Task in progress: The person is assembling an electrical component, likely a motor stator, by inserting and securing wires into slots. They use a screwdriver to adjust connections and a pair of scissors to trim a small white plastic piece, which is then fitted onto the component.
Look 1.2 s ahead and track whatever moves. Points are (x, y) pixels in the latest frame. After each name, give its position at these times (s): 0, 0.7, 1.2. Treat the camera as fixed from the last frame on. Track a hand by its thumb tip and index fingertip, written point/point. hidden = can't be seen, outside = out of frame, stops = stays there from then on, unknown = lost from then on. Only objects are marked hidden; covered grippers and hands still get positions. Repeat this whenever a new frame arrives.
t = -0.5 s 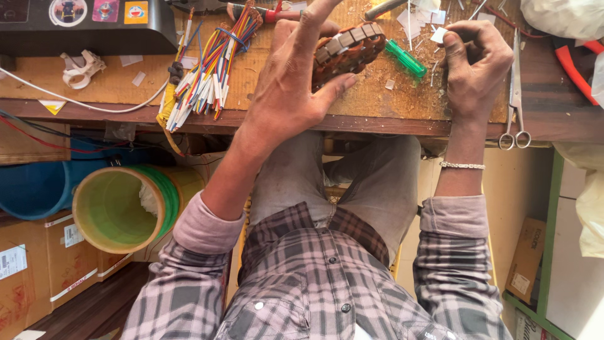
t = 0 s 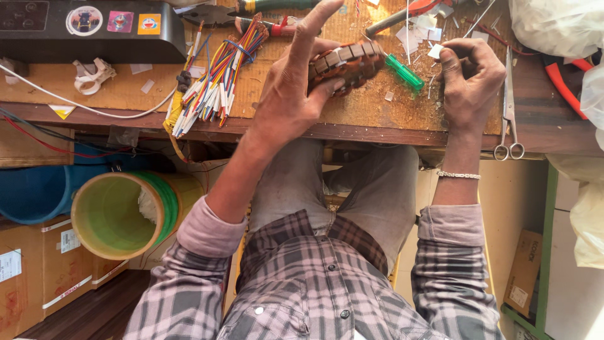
left hand: (345, 84)/(326, 7) (339, 99)/(331, 17) (338, 98)/(339, 18)

